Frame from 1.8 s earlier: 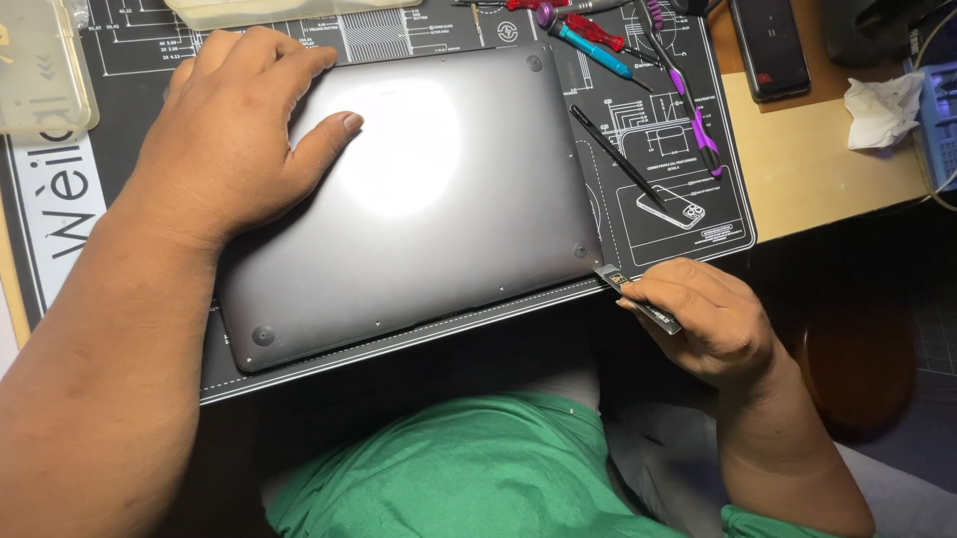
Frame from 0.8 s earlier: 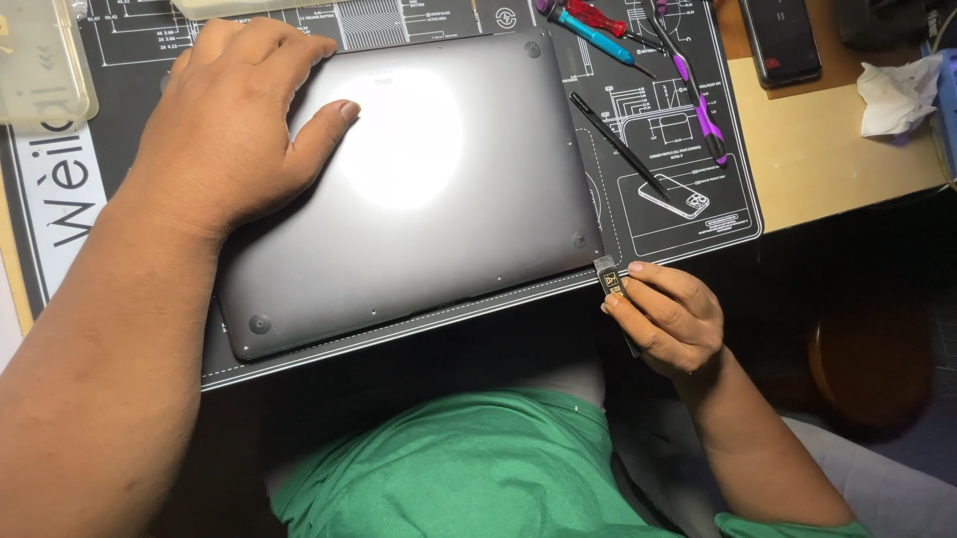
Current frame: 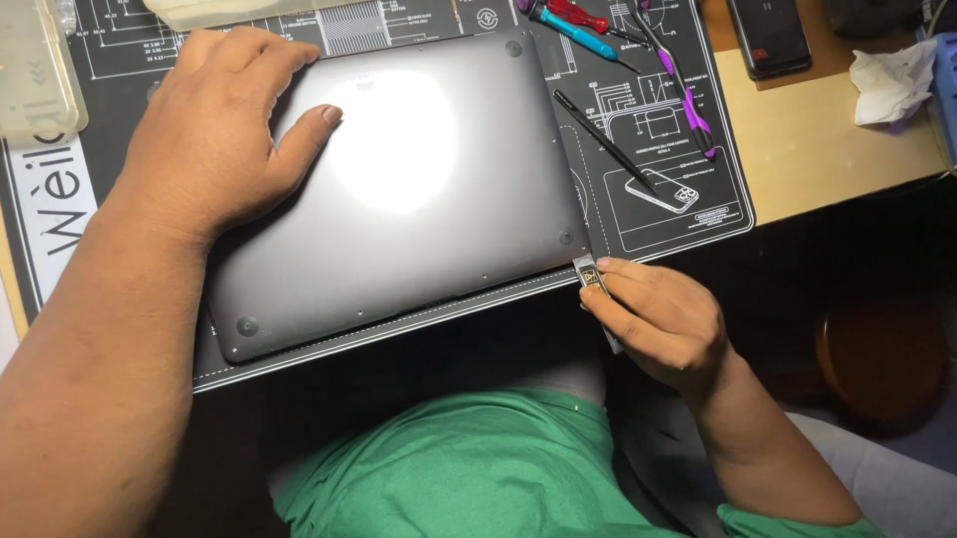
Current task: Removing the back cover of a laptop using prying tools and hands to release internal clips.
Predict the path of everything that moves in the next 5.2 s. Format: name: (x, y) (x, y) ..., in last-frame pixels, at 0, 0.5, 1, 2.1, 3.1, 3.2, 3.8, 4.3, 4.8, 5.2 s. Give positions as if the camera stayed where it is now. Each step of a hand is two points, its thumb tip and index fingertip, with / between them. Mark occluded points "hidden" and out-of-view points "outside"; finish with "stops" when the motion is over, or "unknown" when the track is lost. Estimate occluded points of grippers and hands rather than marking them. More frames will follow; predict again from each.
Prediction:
flat metal pry tool with black and gold handle: (595, 294) (580, 303) (583, 306) (595, 310) (679, 100) (664, 120) (633, 119) stops
black plastic spudger: (604, 142) (604, 142) (604, 142) (604, 142) (604, 142) (604, 142) (645, 229) (605, 273) (595, 270) (586, 262)
left hand: (329, 116)/(312, 56) (330, 115)/(311, 58) (387, 139)/(373, 83) (544, 269)/(539, 262) (543, 270)/(537, 264) (545, 271)/(537, 263) (508, 266)/(516, 291) (545, 280)/(533, 270) stops
right hand: (594, 298)/(587, 295) (578, 305)/(566, 300) (573, 300)/(576, 282) (575, 302)/(580, 276) (636, 115)/(635, 89) (620, 142)/(629, 121) (671, 258)/(661, 275) (622, 277)/(603, 291) (601, 275)/(590, 273) (599, 261)/(594, 267)

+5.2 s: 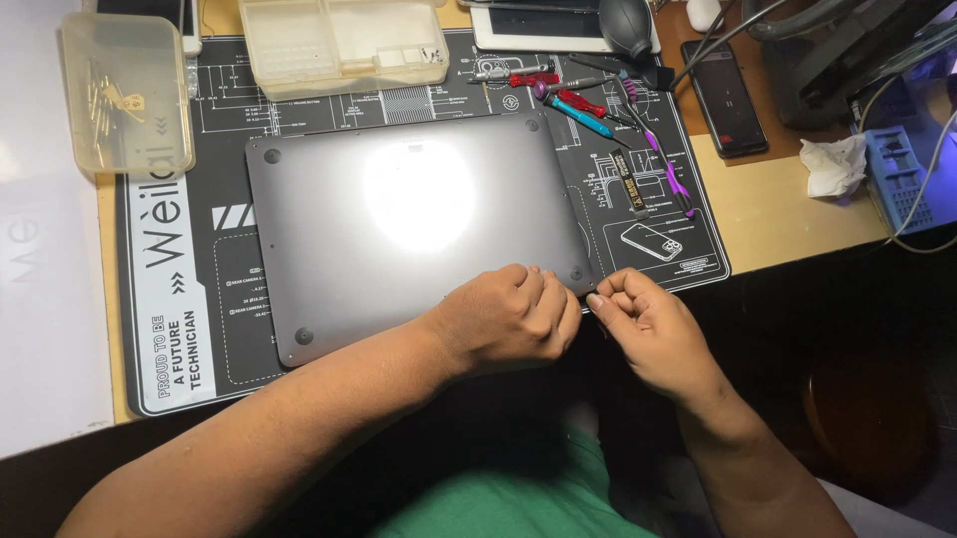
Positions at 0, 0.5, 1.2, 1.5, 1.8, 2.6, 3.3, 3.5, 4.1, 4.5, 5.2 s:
gray laptop back cover: (417, 235) (422, 231) (427, 229) (429, 227) (426, 223) (431, 223) (436, 220) (433, 220) (431, 222) (431, 224) (421, 231)
black plastic spudger: (591, 296) (586, 303) (542, 319) (521, 322) (513, 324) (441, 345) (434, 344) (431, 339) (408, 349) (393, 349) (671, 248)
left hand: (560, 308)/(548, 301) (503, 313)/(475, 258) (499, 315)/(471, 276) (496, 312)/(475, 283) (451, 323)/(425, 285) (428, 342)/(381, 307) (422, 331)/(406, 302) (420, 334)/(395, 295) (365, 353)/(268, 254) (362, 346)/(272, 281) (362, 342)/(266, 276)
right hand: (600, 298)/(596, 303) (589, 305)/(586, 312) (547, 330)/(542, 334) (525, 332)/(523, 333) (519, 331)/(518, 340) (448, 353)/(446, 358) (436, 349)/(432, 354) (437, 347)/(432, 350) (417, 361)/(421, 372) (404, 363)/(404, 360) (686, 257)/(682, 265)

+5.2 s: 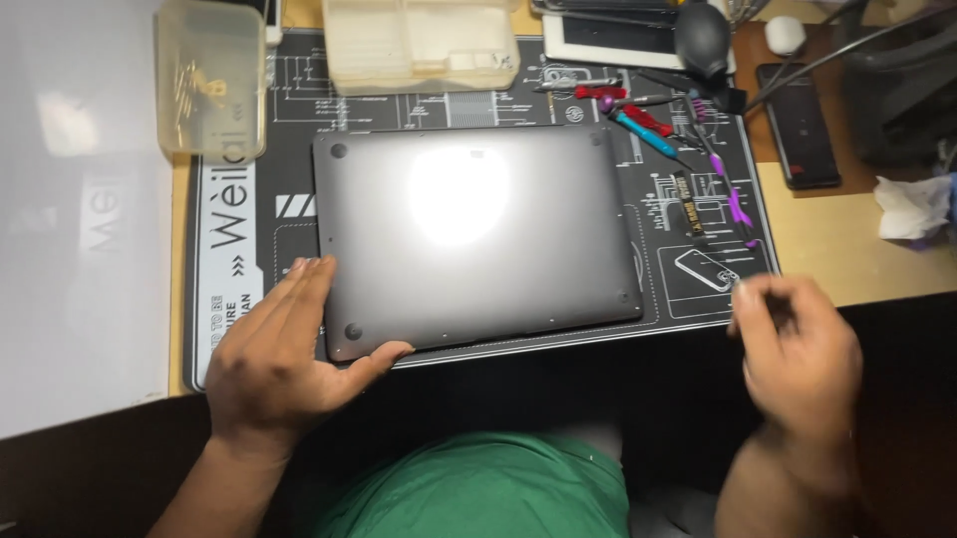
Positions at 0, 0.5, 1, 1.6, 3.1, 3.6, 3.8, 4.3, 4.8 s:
black plastic spudger: (733, 278) (657, 217) stops
red-handled screwdriver: (648, 121) (645, 117) (641, 116) (641, 107) (295, 199) (291, 205) (290, 217) (284, 206) (248, 240)
left hand: (410, 342)/(325, 268) (380, 313)/(331, 278) (365, 310)/(327, 280) (353, 303)/(318, 288) (297, 303)/(312, 278) (304, 306)/(314, 277) stops
right hand: (748, 289)/(742, 297) (667, 143)/(666, 132) (657, 104)/(643, 98) (662, 120)/(665, 111) (313, 216)/(271, 161) (310, 218)/(262, 170) (315, 232)/(255, 187) (295, 225)/(254, 168) (274, 248)/(215, 222)

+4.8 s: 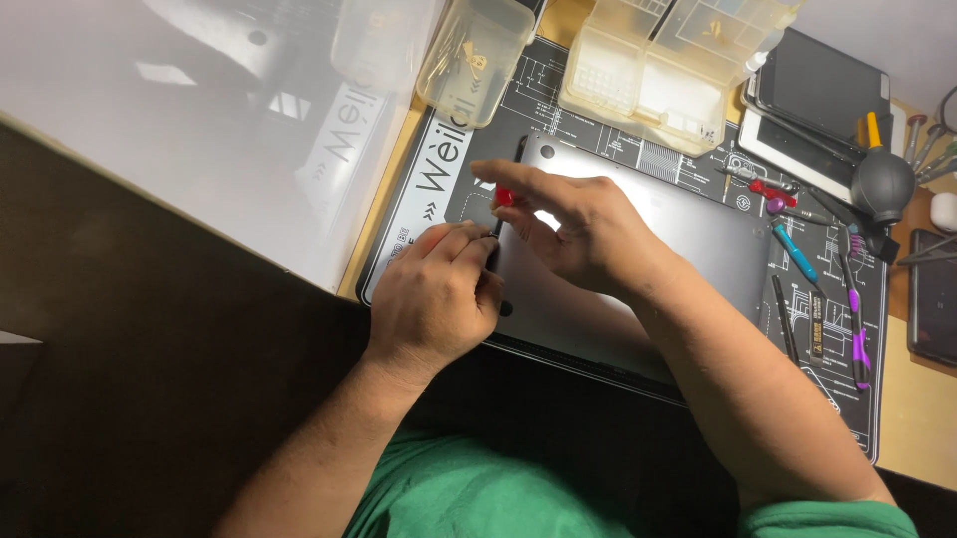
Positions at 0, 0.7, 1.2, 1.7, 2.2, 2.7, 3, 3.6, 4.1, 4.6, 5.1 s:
red-handled screwdriver: (504, 196) (526, 176) (519, 174) (517, 190) (516, 170) (541, 153) (539, 196) (504, 233) (744, 112) (799, 137) (818, 265)
left hand: (483, 270)/(494, 249) (482, 266)/(495, 247) (482, 269)/(496, 247) (487, 266)/(496, 249) (483, 266)/(496, 247) (479, 263)/(495, 248) (479, 264)/(495, 247) (473, 263)/(483, 252) (473, 265)/(495, 245) (485, 264)/(503, 233) (547, 366)/(536, 217)
right hand: (504, 210)/(480, 170) (517, 189)/(503, 137) (516, 185)/(495, 140) (501, 202)/(490, 157) (518, 194)/(503, 133) (530, 197)/(544, 109) (529, 229)/(517, 179) (524, 222)/(526, 221) (738, 126)/(736, 125) (774, 146)/(783, 137) (811, 285)/(825, 262)

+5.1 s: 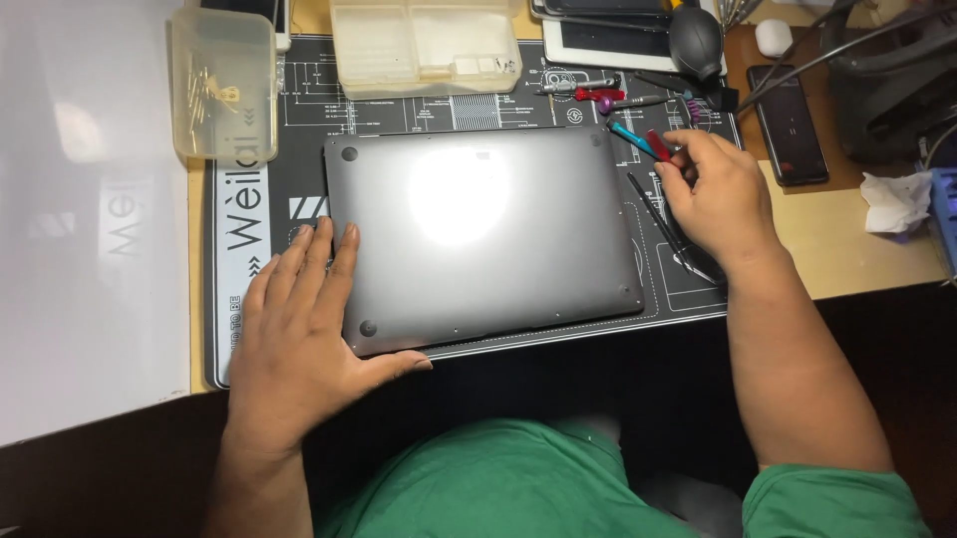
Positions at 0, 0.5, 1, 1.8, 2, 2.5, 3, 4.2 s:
black plastic spudger: (655, 215) (657, 214) (636, 297) (567, 363) (566, 364) (727, 337) (726, 289) (708, 262)
right hand: (665, 168)/(667, 140) (680, 233)/(681, 223) (653, 307)/(646, 320) (577, 382)/(584, 400) (575, 381)/(580, 401) (690, 341)/(709, 337) (692, 293)/(703, 280) (684, 273)/(683, 265)

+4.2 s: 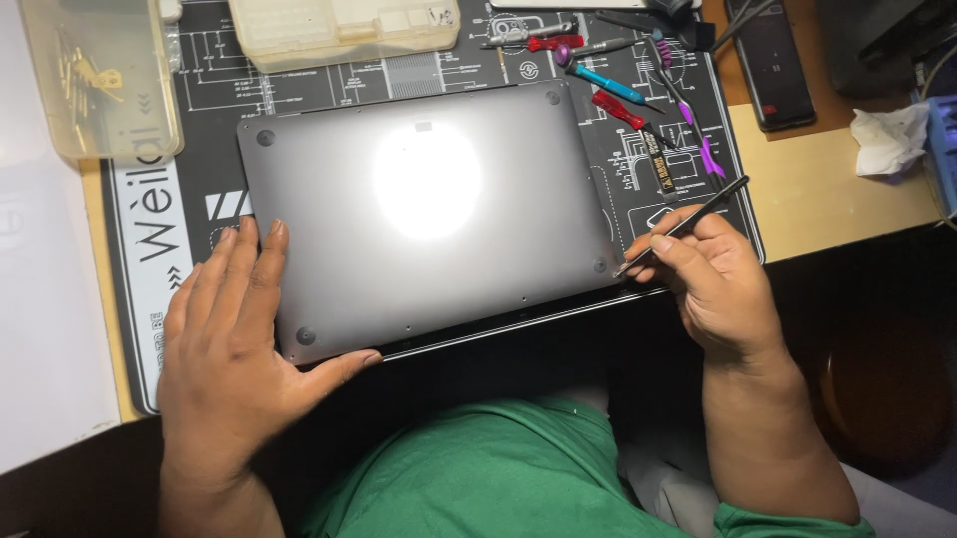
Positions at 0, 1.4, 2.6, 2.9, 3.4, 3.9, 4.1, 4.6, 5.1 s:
gray laptop back cover: (429, 217) (486, 158) outside outside outside outside outside outside outside
black plastic spudger: (683, 227) hidden (654, 209) stops
left hand: (373, 359)/(277, 230) (219, 244)/(127, 159) (279, 103)/(255, 48) (296, 111)/(252, 40) (300, 114)/(245, 41) (305, 115)/(246, 40) (301, 114)/(245, 43) (300, 109)/(237, 39) (300, 116)/(252, 47)
right hand: (658, 240)/(657, 232) (685, 106)/(673, 77) outside outside outside outside outside outside outside

